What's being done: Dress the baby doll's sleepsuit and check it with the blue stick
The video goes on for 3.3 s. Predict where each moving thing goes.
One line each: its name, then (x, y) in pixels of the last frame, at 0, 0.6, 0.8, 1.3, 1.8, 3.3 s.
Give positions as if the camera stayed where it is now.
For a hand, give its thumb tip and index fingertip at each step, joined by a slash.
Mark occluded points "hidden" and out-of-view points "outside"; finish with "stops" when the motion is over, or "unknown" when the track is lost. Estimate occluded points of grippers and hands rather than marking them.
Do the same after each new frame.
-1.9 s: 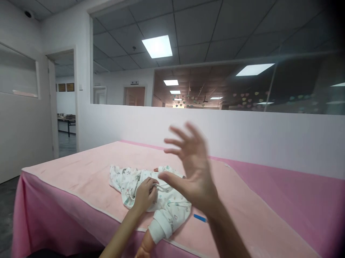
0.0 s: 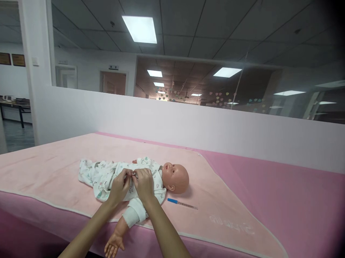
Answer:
left hand: (129, 174)/(131, 175) (153, 175)/(155, 173) (149, 167)/(150, 169) unknown
right hand: (133, 175)/(133, 173) (196, 209)/(191, 206) (199, 213)/(193, 215) (162, 167)/(158, 169) (161, 164)/(160, 168) (181, 163)/(172, 169)

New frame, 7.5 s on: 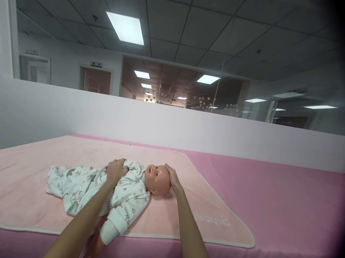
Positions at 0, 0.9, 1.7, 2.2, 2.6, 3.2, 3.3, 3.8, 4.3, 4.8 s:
clear stick with blue cap: hidden hidden hidden (137, 159) (135, 153) (164, 202) stops
left hand: (126, 167)/(127, 162) (135, 169)/(136, 166) (127, 160)/(130, 158) (129, 161)/(132, 158) (131, 165)/(135, 163) (133, 169)/(136, 164) (133, 169)/(136, 165) (134, 170)/(137, 167) (134, 170)/(136, 167) (134, 171)/(137, 171)
right hand: (170, 162)/(165, 166) (168, 163)/(165, 167) (138, 165)/(135, 167) (146, 153)/(144, 155) (156, 146)/(156, 147) (178, 202)/(177, 204) (178, 205)/(176, 208) (137, 176)/(134, 176) (138, 176)/(134, 171) (136, 175)/(131, 174)

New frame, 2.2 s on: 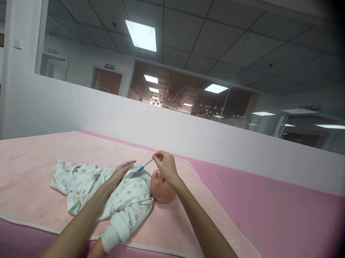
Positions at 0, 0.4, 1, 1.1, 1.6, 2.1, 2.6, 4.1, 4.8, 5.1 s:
clear stick with blue cap: (147, 164) (152, 159) (171, 214) stops
left hand: (135, 164)/(137, 161) (137, 169)/(140, 167) (138, 173)/(141, 168) (139, 174)/(141, 169) (139, 175)/(142, 172) (139, 175)/(141, 171) (140, 176)/(142, 175) (139, 178)/(143, 171) (138, 178)/(141, 172) (138, 182)/(143, 174)
right hand: (154, 159)/(152, 160) (168, 153)/(167, 154) (184, 215)/(182, 217) (184, 219)/(180, 221) (142, 181)/(139, 181) (143, 182)/(139, 176) (141, 181)/(137, 178) (141, 182)/(139, 173) (140, 183)/(139, 173) (140, 185)/(141, 173)

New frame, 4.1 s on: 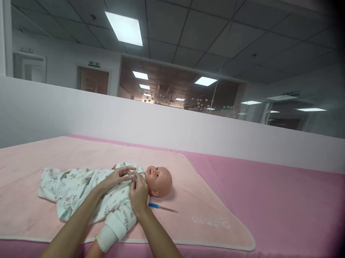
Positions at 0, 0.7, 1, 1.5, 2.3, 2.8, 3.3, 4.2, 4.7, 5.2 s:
left hand: (132, 175)/(136, 168) (132, 176)/(135, 169) (132, 179)/(136, 171) (132, 181)/(134, 176) (128, 168)/(132, 169) (119, 187)/(127, 174) (123, 183)/(124, 179) (120, 186)/(126, 174) (121, 181)/(126, 175) (122, 180)/(127, 168)
right hand: (135, 179)/(132, 170) (134, 180)/(132, 171) (134, 182)/(134, 171) (139, 178)/(138, 169) (128, 182)/(124, 176) (126, 181)/(123, 181) (127, 179)/(125, 180) (125, 181)/(123, 180) (125, 180)/(125, 183) (126, 180)/(125, 182)

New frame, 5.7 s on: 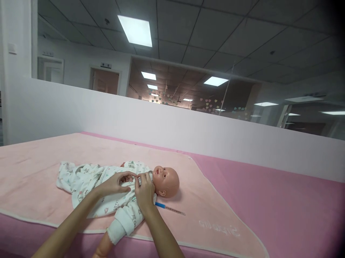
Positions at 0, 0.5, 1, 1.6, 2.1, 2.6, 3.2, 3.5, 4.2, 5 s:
clear stick with blue cap: (169, 208) (169, 208) (169, 208) (169, 208) (169, 208) (169, 208) (169, 209) (168, 191) (189, 120) (164, 144)
left hand: (131, 188)/(137, 177) (117, 187)/(120, 179) (115, 187)/(118, 184) (116, 184)/(119, 181) (115, 184)/(117, 183) (112, 183)/(118, 179) (115, 183)/(117, 183) (115, 180)/(118, 178) stops
right hand: (139, 177)/(137, 177) (122, 181)/(121, 179) (119, 183)/(120, 182) (122, 181)/(122, 182) (122, 181)/(121, 182) (122, 182)/(121, 182) (178, 211)/(175, 211) (178, 190)/(176, 193) (189, 124)/(187, 121) (170, 142)/(169, 141)

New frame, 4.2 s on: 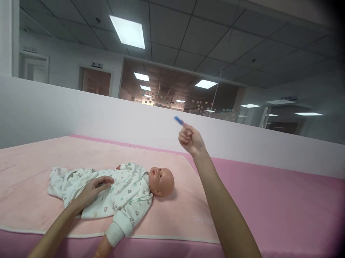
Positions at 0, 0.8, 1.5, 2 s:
clear stick with blue cap: (182, 123) (159, 146) (181, 139) (167, 202)
left hand: (111, 183)/(114, 181) (110, 184)/(112, 181) (109, 184)/(112, 181) (114, 176)/(115, 176)
right hand: (183, 127)/(180, 124) (165, 144)/(164, 143) (177, 145)/(174, 144) (177, 192)/(173, 190)

